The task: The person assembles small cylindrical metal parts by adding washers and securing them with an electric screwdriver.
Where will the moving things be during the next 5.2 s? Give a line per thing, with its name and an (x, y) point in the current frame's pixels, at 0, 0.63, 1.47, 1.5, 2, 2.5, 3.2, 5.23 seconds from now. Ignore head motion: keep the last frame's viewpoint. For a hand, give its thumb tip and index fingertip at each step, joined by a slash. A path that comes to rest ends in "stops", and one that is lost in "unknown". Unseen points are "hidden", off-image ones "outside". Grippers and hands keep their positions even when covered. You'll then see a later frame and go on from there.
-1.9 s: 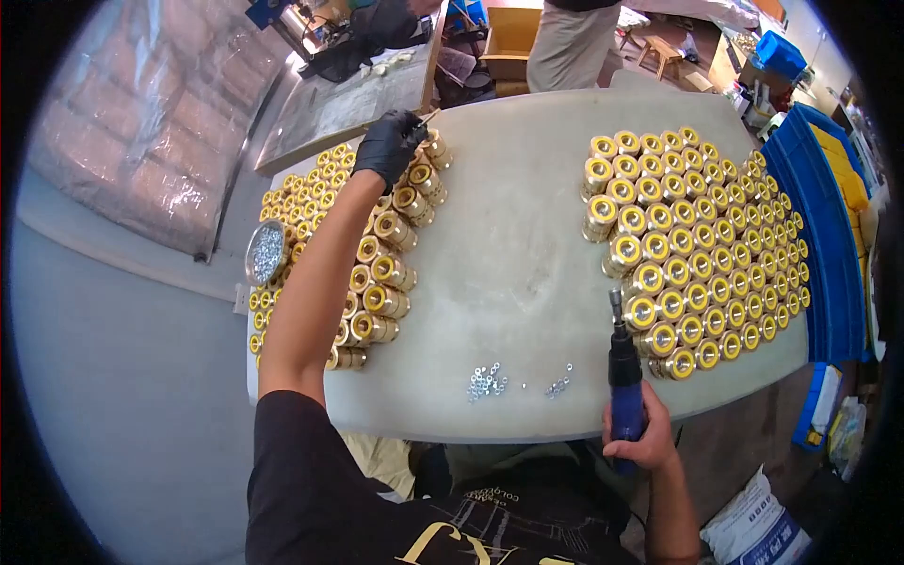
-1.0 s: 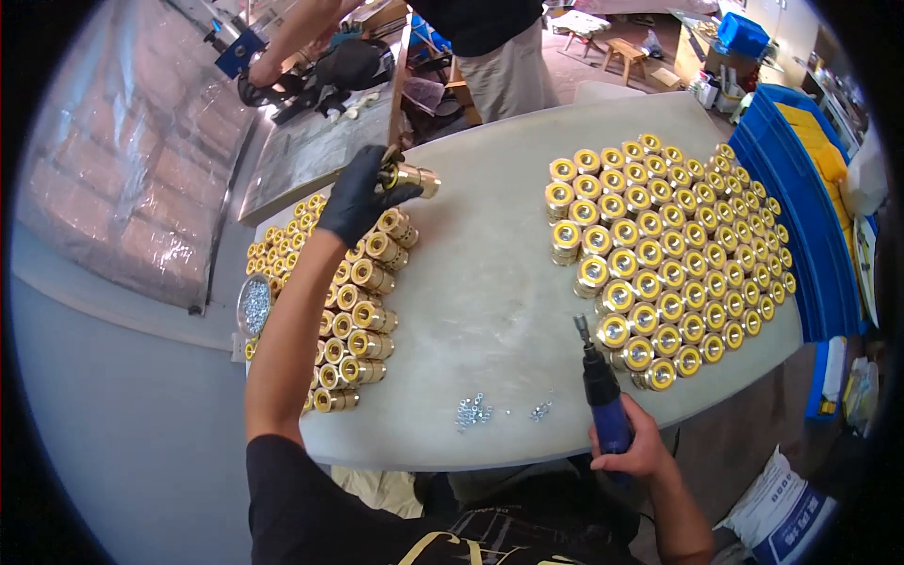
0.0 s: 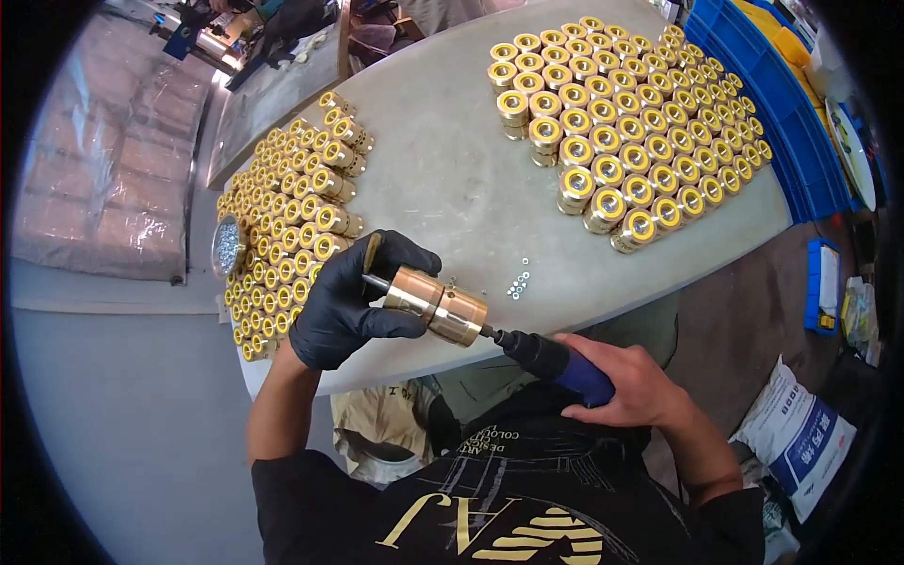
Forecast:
blue and black electric screwdriver: (548, 360) (551, 376) (570, 329) (576, 318) (563, 262) (560, 258) (600, 246) (565, 343)
small T-handle socket wrench: (370, 271) (392, 277) (392, 215) (402, 211) (402, 218) (406, 214) (544, 157) (430, 268)
brass cylinder with yellow top: (436, 305) (448, 319) (426, 233) (427, 225) (415, 227) (416, 229) (546, 169) hidden
left hand: (431, 335)/(423, 267) (437, 345)/(444, 275) (427, 253)/(418, 206) (427, 241)/(416, 196) (419, 240)/(400, 181) (423, 246)/(419, 206) (555, 185)/(543, 137) (440, 279)/(439, 268)
right hand: (571, 413)/(562, 333) (573, 440)/(558, 360) (587, 411)/(570, 333) (588, 398)/(576, 319) (570, 346)/(565, 265) (574, 343)/(563, 267) (596, 327)/(589, 256) (565, 415)/(570, 330)

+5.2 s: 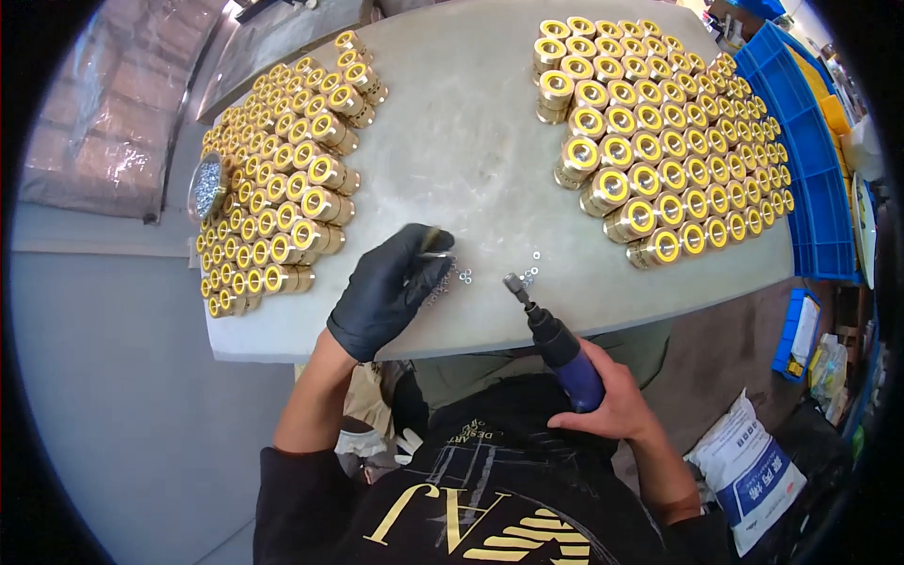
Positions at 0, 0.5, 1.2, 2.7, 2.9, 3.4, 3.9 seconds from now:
blue and black electric screwdriver: (559, 350) (569, 347) (568, 343) (544, 359) (531, 372) (529, 372) (534, 377)
small T-handle socket wrench: (431, 247) (468, 257) (468, 261) (314, 266) (336, 269) (370, 278) (386, 281)
brass cylinder with yellow top: (316, 237) (316, 237) (316, 237) (333, 273) (380, 296) (431, 317) (439, 320)
left hand: (440, 262)/(440, 248) (460, 275)/(459, 257) (462, 272)/(465, 255) (354, 284)/(335, 243) (376, 294)/(373, 259) (420, 320)/(411, 267) (435, 330)/(424, 281)
right hand: (549, 424)/(566, 337) (556, 422)/(577, 339) (555, 418)/(576, 336) (546, 422)/(556, 343) (543, 423)/(543, 351) (545, 418)/(543, 347) (547, 428)/(546, 357)

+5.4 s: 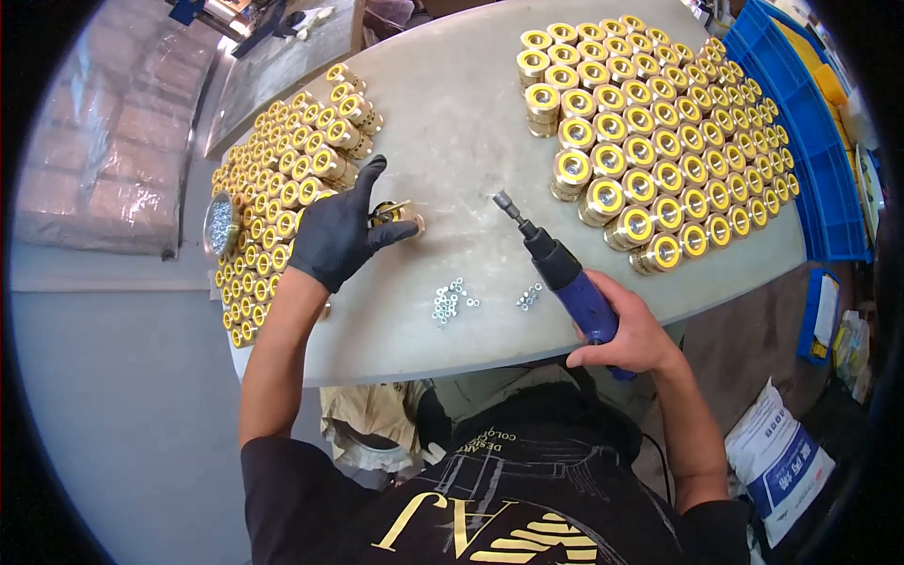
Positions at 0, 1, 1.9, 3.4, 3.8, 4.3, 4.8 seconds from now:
blue and black electric screwdriver: (566, 280) (591, 267) (625, 288) (576, 363) (584, 358) stops
small T-handle socket wrench: (387, 210) (539, 120) hidden (472, 295) (446, 288) (466, 296) (494, 286)
brass cylinder with yellow top: (400, 223) (540, 137) hidden (536, 138) stops
left hand: (401, 227)/(380, 173) (543, 147)/(527, 106) (554, 93)/(539, 79) (505, 295)/(520, 300) (454, 305)/(459, 283) (464, 314)/(460, 299) (477, 300)/(477, 287)
right hand: (566, 366)/(568, 278) (579, 360)/(583, 276) (611, 392)/(611, 301) (573, 419)/(586, 340) stops

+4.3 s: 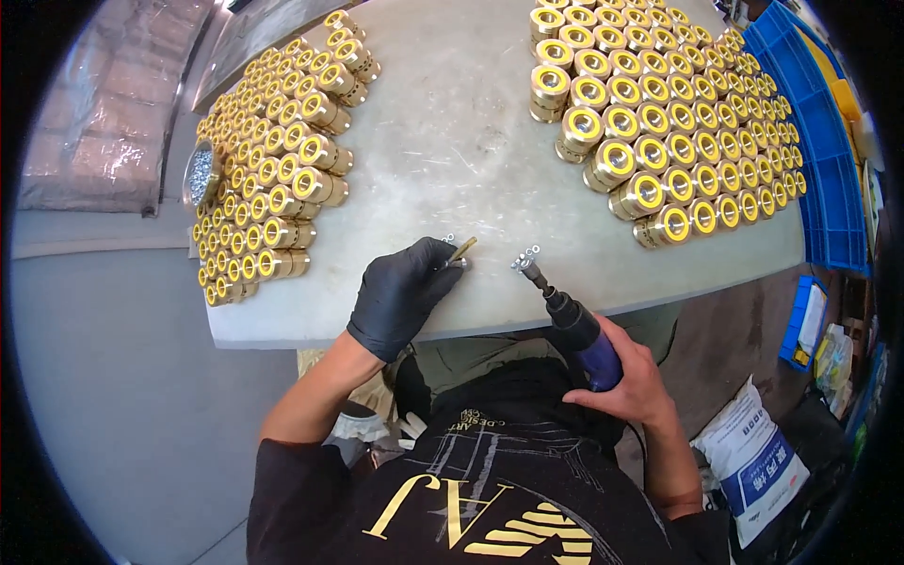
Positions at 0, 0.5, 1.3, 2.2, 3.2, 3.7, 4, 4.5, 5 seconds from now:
blue and black electric screwdriver: (581, 331) (583, 327) (587, 331) (565, 330) (537, 350) (536, 358) (539, 377) (542, 348) (567, 250)
small T-handle socket wrench: (458, 254) (489, 246) (299, 170) hidden (362, 253) (371, 260) (374, 277) (343, 209) (380, 167)
brass cylinder with yellow top: (319, 186) (319, 186) (319, 186) (338, 194) (427, 290) (432, 300) (432, 318) (403, 237) (391, 184)
left hand: (455, 274)/(451, 257) (469, 259)/(471, 246) (305, 187)/(303, 175) (343, 223)/(354, 173) (418, 295)/(409, 246) (424, 314)/(414, 255) (420, 351)/(422, 271) (403, 257)/(388, 199) (387, 192)/(376, 142)
right hand: (567, 399)/(588, 314) (568, 398)/(590, 312) (570, 400)/(592, 314) (557, 402)/(574, 315) (551, 400)/(552, 323) (551, 415)/(548, 338) (557, 438)/(543, 360) (565, 433)/(550, 342) (562, 343)/(569, 249)

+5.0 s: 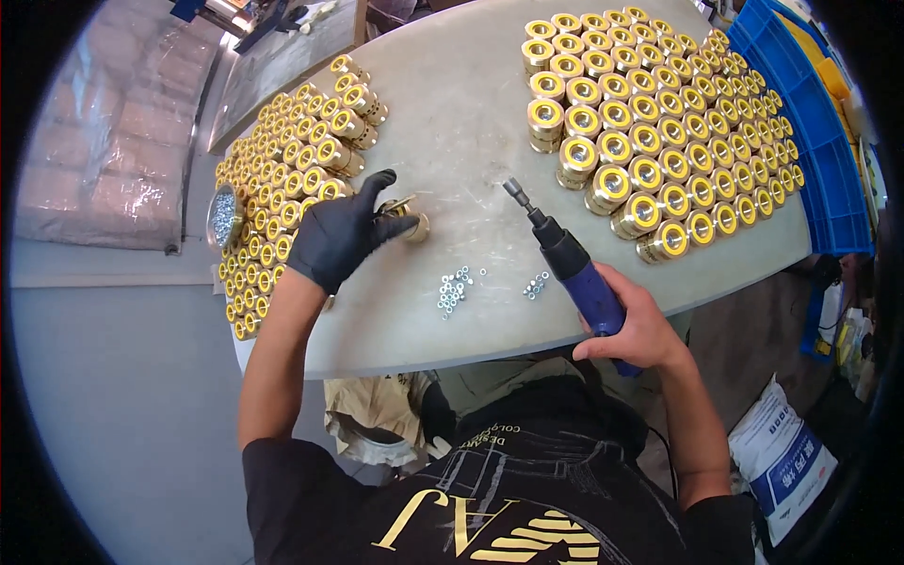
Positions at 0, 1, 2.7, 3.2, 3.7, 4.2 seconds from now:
blue and black electric screwdriver: (573, 273) (552, 309) (608, 318) (601, 322) (529, 356) (535, 358)
small T-handle socket wrench: (395, 206) outside hidden hidden (426, 324) (429, 322)
brass cylinder with yellow top: (407, 222) outside hidden hidden hidden hidden
left hand: (404, 230)/(390, 183) outside (445, 277)/(437, 265) (424, 281)/(418, 269) (443, 299)/(456, 301) (451, 303)/(469, 297)
right hand: (573, 360)/(576, 271) (570, 383)/(564, 289) (584, 400)/(595, 328) (578, 407)/(592, 332) (543, 413)/(538, 335) (548, 416)/(545, 337)

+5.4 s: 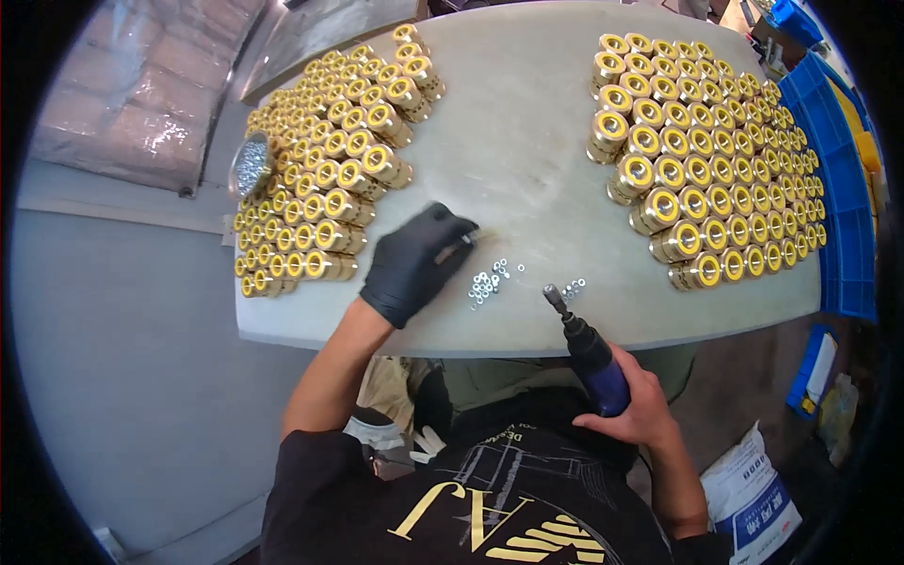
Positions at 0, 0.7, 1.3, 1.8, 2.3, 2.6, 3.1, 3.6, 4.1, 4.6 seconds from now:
blue and black electric screwdriver: (590, 356) (576, 348) (587, 357) (586, 369) (599, 382) (609, 386) (604, 377) (572, 372) (581, 384) (557, 405)
small T-handle socket wrench: (468, 240) hidden hidden hidden hidden hidden hidden (443, 243) (467, 256) (461, 261)
brass cylinder with yellow top: (387, 167) (355, 155) (364, 152) (427, 229) (469, 249) (490, 257) (499, 249) (489, 292) (514, 308) (483, 315)
left hand: (458, 245)/(462, 228) (335, 158)/(335, 132) (361, 165)/(363, 126) (436, 241)/(428, 190) (494, 271)/(473, 196) (526, 272)/(493, 207) (507, 252)/(495, 210) (491, 310)/(485, 245) (506, 334)/(514, 262) (485, 356)/(486, 264)
right hand: (576, 423)/(600, 340) (571, 420)/(598, 342) (574, 424)/(608, 355) (574, 431)/(609, 366) (585, 440)/(618, 372) (594, 442)/(629, 374) (593, 437)/(624, 364) (575, 428)/(597, 352) (580, 441)/(599, 365) (576, 470)/(562, 395)

